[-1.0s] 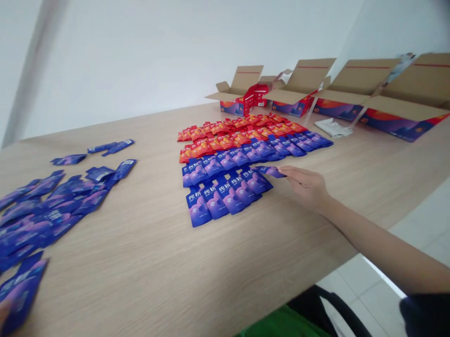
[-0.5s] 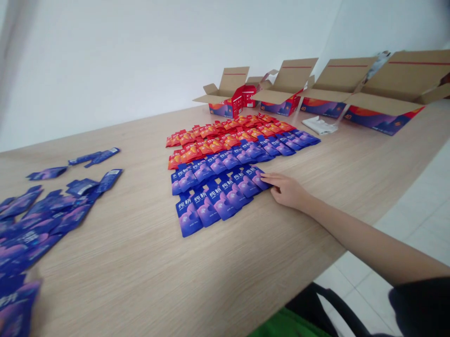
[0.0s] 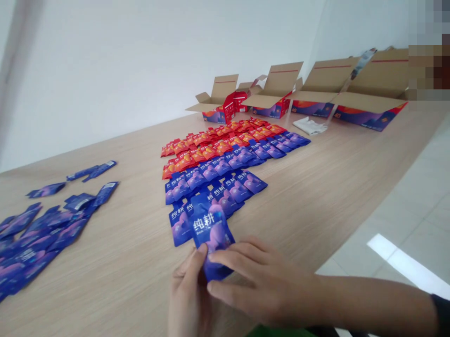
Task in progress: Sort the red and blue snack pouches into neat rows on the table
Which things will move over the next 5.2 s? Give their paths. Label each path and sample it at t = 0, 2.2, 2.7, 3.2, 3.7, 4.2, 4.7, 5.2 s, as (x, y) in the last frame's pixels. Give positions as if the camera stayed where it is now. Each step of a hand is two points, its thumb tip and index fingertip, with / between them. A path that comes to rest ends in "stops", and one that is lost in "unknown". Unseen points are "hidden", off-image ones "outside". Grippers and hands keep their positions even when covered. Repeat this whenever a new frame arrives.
blue snack pouch: (210, 236) hidden hidden hidden (267, 181) stops
blue snack pouch: hidden hidden hidden hidden (72, 227) (140, 193) (271, 180) (278, 166)
blue snack pouch: hidden (109, 198) (109, 198) (112, 220) (119, 225) stops
blue snack pouch: hidden (63, 178) (93, 175) (78, 194) (112, 192) stops
right hand: (237, 291)/(215, 283) (114, 186)/(105, 189) (83, 185)/(93, 175) (90, 222)/(91, 201) (98, 227)/(98, 226) (144, 185)/(144, 191) (294, 186)/(273, 183) (292, 174)/(277, 172)

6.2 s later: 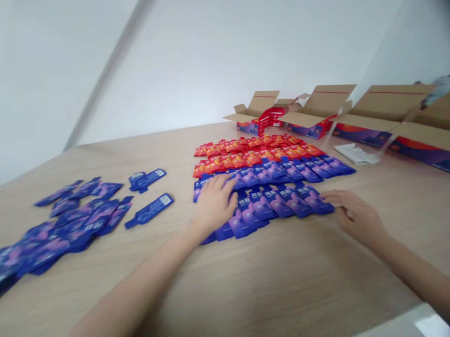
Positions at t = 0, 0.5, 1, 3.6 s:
blue snack pouch: (151, 210) (154, 204) (263, 236) (326, 196)
blue snack pouch: (150, 179) (150, 179) (150, 179) (166, 181)
left hand: (234, 197)/(235, 185) (147, 212)/(150, 212) (266, 227)/(258, 237) (160, 184)/(158, 191)
right hand: (335, 209)/(318, 204) (263, 217)/(254, 225) (292, 246)/(272, 233) (339, 226)/(318, 223)

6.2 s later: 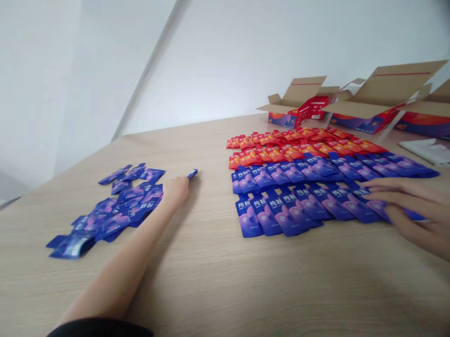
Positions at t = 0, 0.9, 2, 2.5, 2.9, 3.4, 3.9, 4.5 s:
blue snack pouch: (190, 175) outside (441, 196) (441, 196) (441, 196) (441, 196) hidden hidden
blue snack pouch: hidden hidden (248, 181) (172, 190) (177, 184) outside outside outside
left hand: (184, 184)/(184, 184) outside (356, 174)/(360, 173) (177, 195)/(166, 198) (177, 187)/(175, 189) (360, 184)/(338, 197) (432, 188)/(416, 195) (438, 200)/(445, 191)
right hand: (384, 201)/(368, 197) outside outside unknown

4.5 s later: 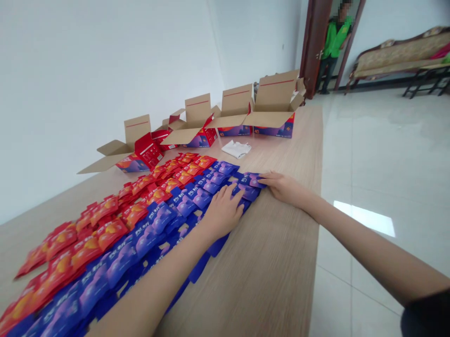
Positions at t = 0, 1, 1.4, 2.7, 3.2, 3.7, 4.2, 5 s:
blue snack pouch: (252, 180) hidden hidden (244, 212) stops

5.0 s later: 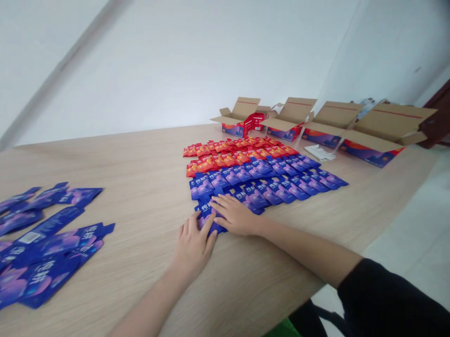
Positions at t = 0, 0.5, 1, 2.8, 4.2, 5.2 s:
bunch of blue snack pouches: (67, 257) (67, 257) (67, 257) (67, 257) (125, 284) (217, 244)
blue snack pouch: hidden hidden hidden hidden (58, 312) (112, 290)
left hand: (213, 230)/(214, 214) (84, 209)/(74, 204) (68, 218)/(55, 212) (29, 269)/(33, 260) (85, 310)/(86, 276) (213, 257)/(219, 244)
right hand: (215, 215)/(208, 201) (221, 216)/(213, 217) (224, 224)/(213, 233) (217, 223)/(208, 227) (184, 259)/(151, 266) (232, 228)/(217, 253)

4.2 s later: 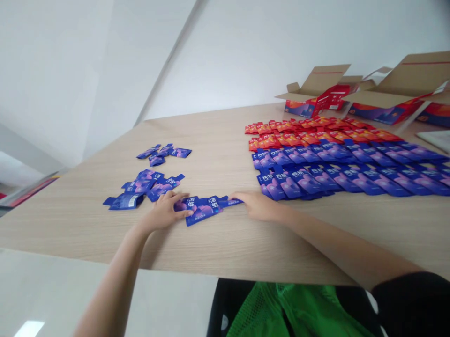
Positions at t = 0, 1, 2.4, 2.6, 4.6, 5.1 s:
bunch of blue snack pouches: (210, 207) (287, 195) (331, 171) (327, 172) hidden hidden
blue snack pouch: (183, 205) (204, 207) stops
blue snack pouch: (157, 160) (157, 160) (157, 160) (157, 160) (161, 160) (172, 157)
left hand: (192, 211)/(188, 196) (288, 199)/(287, 197) (311, 181)/(314, 173) (322, 183)/(323, 169) (174, 151)/(168, 152) (179, 145)/(177, 148)
right hand: (248, 205)/(226, 201) (305, 185)/(291, 198) (332, 167)/(334, 149) (326, 168)/(327, 148) unknown

